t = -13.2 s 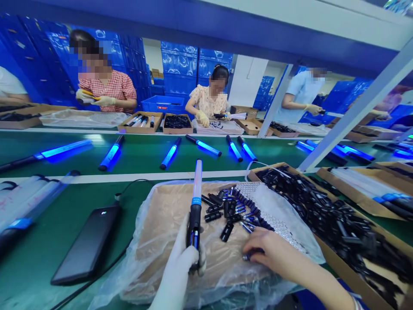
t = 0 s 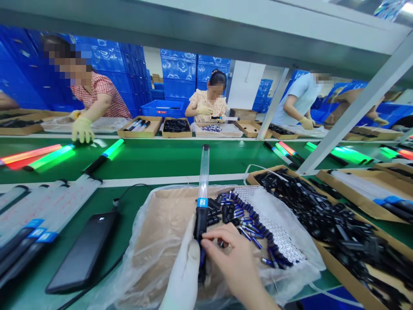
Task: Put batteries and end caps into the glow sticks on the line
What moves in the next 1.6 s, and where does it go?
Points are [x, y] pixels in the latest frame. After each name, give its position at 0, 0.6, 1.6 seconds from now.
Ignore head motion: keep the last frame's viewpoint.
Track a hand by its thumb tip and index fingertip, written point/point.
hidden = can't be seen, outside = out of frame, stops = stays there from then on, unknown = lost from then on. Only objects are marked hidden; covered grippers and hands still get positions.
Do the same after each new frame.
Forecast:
right hand: [208, 238]/[204, 236] [257, 237]/[250, 233] [257, 239]/[246, 239]

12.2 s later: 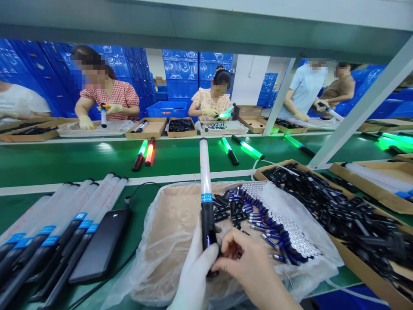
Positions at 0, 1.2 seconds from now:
right hand: [214, 265]/[222, 257] [231, 241]/[226, 224]

